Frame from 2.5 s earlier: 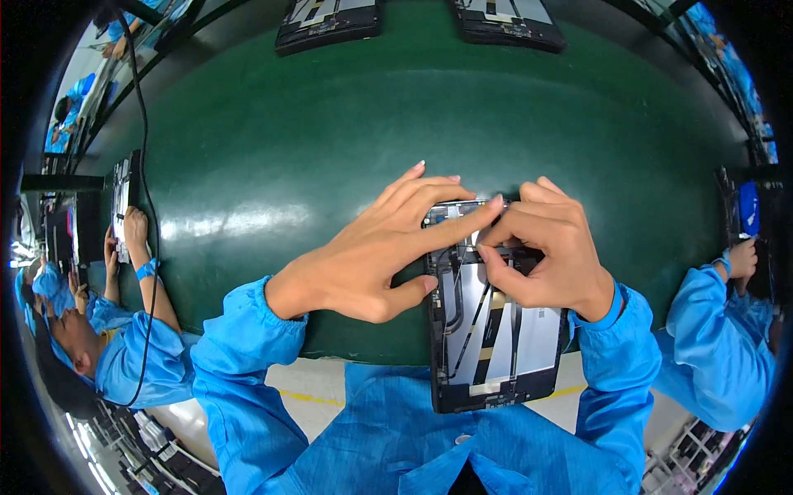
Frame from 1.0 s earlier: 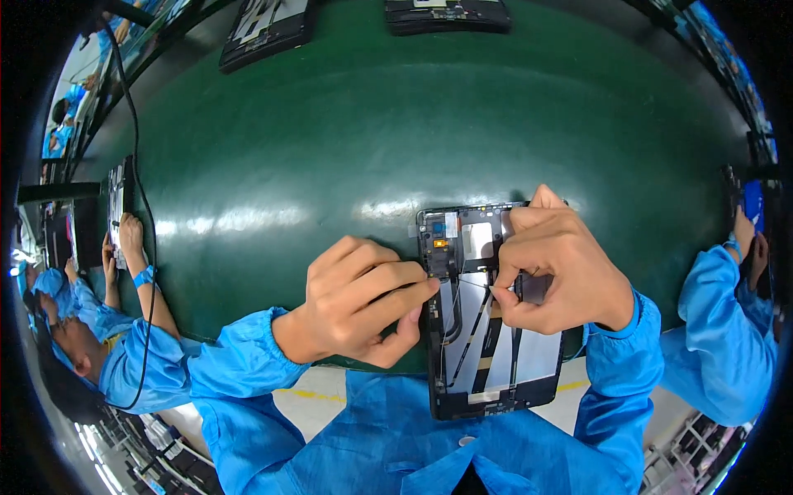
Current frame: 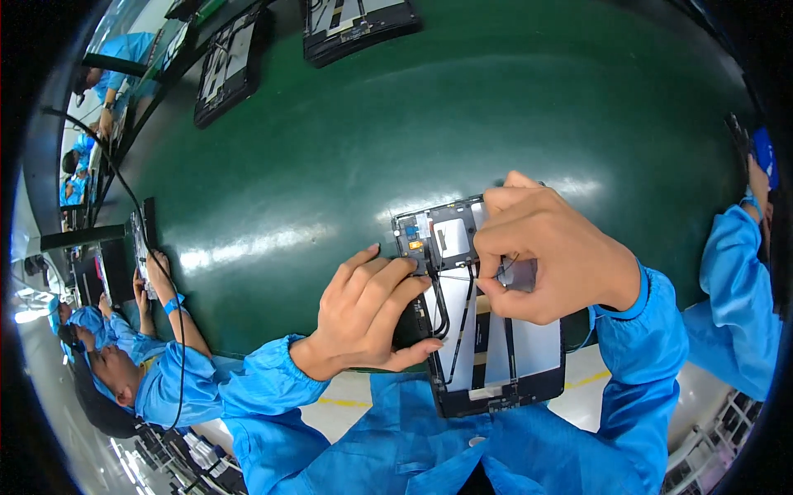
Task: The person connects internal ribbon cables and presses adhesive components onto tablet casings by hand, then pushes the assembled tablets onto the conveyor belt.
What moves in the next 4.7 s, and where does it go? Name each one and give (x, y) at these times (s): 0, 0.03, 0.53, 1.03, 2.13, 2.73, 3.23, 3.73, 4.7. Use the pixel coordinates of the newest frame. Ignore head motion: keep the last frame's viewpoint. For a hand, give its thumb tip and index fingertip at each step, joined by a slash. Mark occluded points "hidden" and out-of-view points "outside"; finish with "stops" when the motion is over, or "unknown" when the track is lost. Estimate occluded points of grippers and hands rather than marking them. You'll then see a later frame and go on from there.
open black tablet casing with ribbon cables: (483, 309) (484, 310) (484, 313) (486, 313) (488, 311) (492, 306) (495, 301) (498, 301) (502, 302)
left hand: (440, 340)/(420, 277) (439, 338)/(419, 276) (433, 330)/(415, 274) (426, 308)/(423, 274) (448, 371)/(486, 344) (462, 321)/(489, 285) (485, 357)/(521, 319) (484, 358)/(519, 329) (521, 311)/(537, 253)
right hand: (497, 286)/(507, 280) (497, 284)/(507, 278) (504, 265)/(517, 259) (515, 250)/(528, 240) (531, 245)/(542, 235) (552, 240)/(577, 236) (556, 243)/(587, 233) (558, 246)/(591, 236) (562, 247)/(589, 235)

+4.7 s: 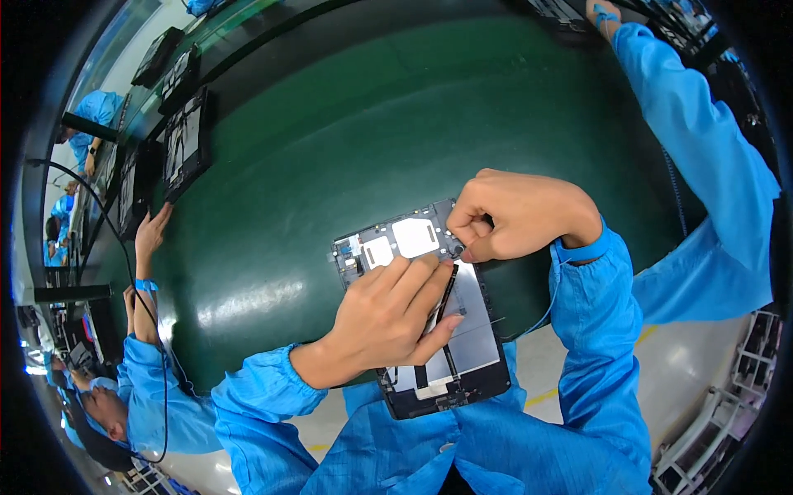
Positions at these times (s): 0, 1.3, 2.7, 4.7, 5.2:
left hand: (448, 318)/(448, 264) (444, 318)/(443, 269) (450, 323)/(449, 268) (374, 380)/(368, 351) (368, 366)/(364, 338)
right hand: (474, 255)/(497, 239) (425, 243)/(431, 229) (470, 258)/(422, 218) (387, 321)/(384, 314) (386, 312)/(382, 306)

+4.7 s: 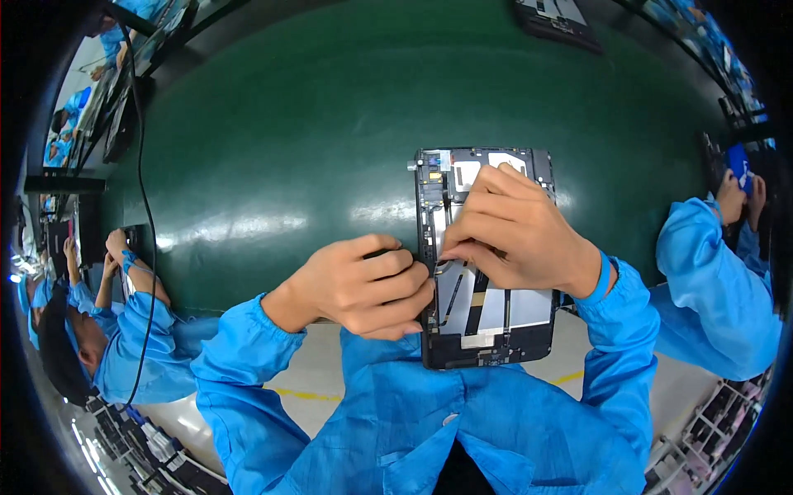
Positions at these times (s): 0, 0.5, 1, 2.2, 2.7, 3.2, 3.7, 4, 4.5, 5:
open black tablet casing with ribbon cables: (487, 262) (489, 261) (490, 258) (487, 253) (489, 254) (488, 254) (489, 252) (490, 254) (491, 257) (510, 220)
left hand: (419, 319)/(422, 285) (417, 302)/(420, 269) (418, 306)/(420, 271) (421, 309)/(418, 260) (422, 277)/(418, 229) (415, 258)/(419, 205) (416, 256)/(427, 205) (416, 254)/(430, 208) (413, 239)/(435, 212) (469, 332)/(513, 286)
right hand: (454, 256)/(459, 246) (456, 246)/(459, 237) (456, 244)/(459, 234) (450, 212)/(448, 200) (449, 203)/(446, 193) (446, 193)/(443, 183) (450, 193)/(448, 183) (471, 168)/(458, 160) (535, 129)/(520, 117) (607, 90)/(601, 70)

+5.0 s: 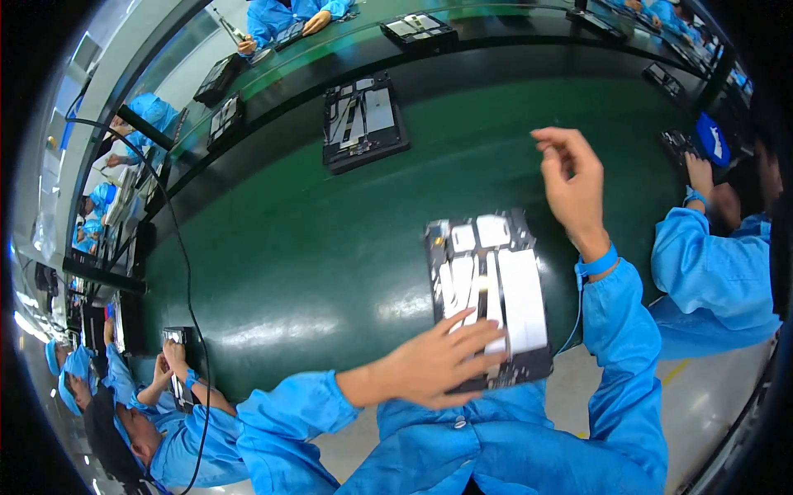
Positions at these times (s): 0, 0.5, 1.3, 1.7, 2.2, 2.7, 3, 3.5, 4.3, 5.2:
open black tablet casing with ribbon cables: (488, 299) (465, 113) (352, 101) stops
open black tablet casing with ribbon cables: (364, 121) (364, 121) (364, 121) (312, 118) (288, 114) (225, 183) (255, 274) (457, 315) (476, 320) (468, 319)
left hand: (476, 395)/(505, 350) (500, 155)/(498, 124) (338, 170)/(302, 144) (322, 142)/(301, 133) (324, 134)/(305, 121) (292, 196)/(271, 184) (331, 317)/(305, 303) (452, 423)/(455, 401) (462, 413)/(428, 343) (413, 306)/(444, 232)
right hand: (549, 152)/(539, 137) (556, 141)/(558, 129) (521, 161)/(516, 149) (527, 152)/(522, 142) (526, 153)/(523, 145) (520, 163)/(515, 157) (507, 189)/(499, 183) (460, 209)/(443, 203) (472, 244)/(457, 226) (477, 234)/(482, 233)

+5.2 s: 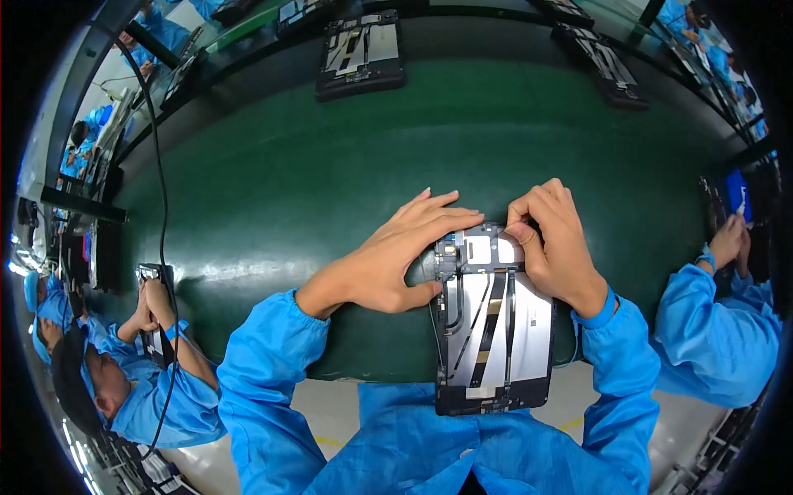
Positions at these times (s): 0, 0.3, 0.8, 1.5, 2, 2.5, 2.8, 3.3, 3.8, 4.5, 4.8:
left hand: (426, 290)/(480, 218) (427, 290)/(479, 222) (431, 289)/(485, 216) (431, 293)/(483, 209) (431, 287)/(491, 217) (431, 281)/(486, 207) (430, 281)/(464, 252) (425, 282)/(456, 271) (410, 302)/(437, 285) (439, 331)/(439, 288) (437, 335)/(437, 290)
right hand: (512, 229)/(518, 229) (510, 226)/(516, 227) (509, 229)/(517, 227) (486, 283)/(486, 281) (491, 268)/(493, 265) (494, 266)/(491, 262) (483, 264)/(486, 257) (481, 276)/(488, 269) (488, 295)/(489, 293) (486, 307)/(487, 302) (491, 292)/(495, 287)

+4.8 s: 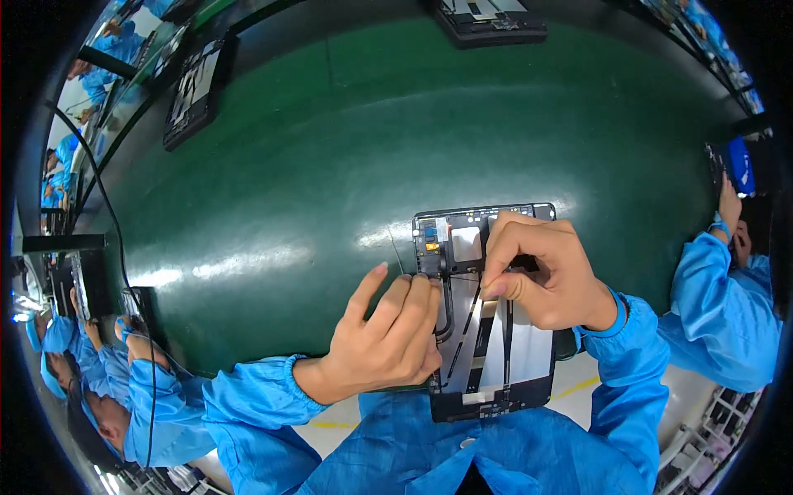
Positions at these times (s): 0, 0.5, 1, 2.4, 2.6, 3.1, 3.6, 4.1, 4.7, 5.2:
left hand: (431, 337)/(426, 286) (428, 327)/(422, 285) (425, 303)/(438, 287) (459, 295)/(492, 279) (465, 314)/(486, 298) (495, 323)/(510, 295) (507, 348)/(522, 300) (507, 343)/(527, 291) (509, 344)/(534, 288) (516, 345)/(536, 290)
right hand: (487, 290)/(492, 286) (494, 278)/(486, 249) (522, 255)/(509, 241) (543, 252)/(557, 237) (541, 254)/(556, 240) (542, 257)/(557, 243) (545, 257)/(558, 240) (504, 221)/(511, 205) (527, 256)/(497, 200) (530, 261)/(496, 206)

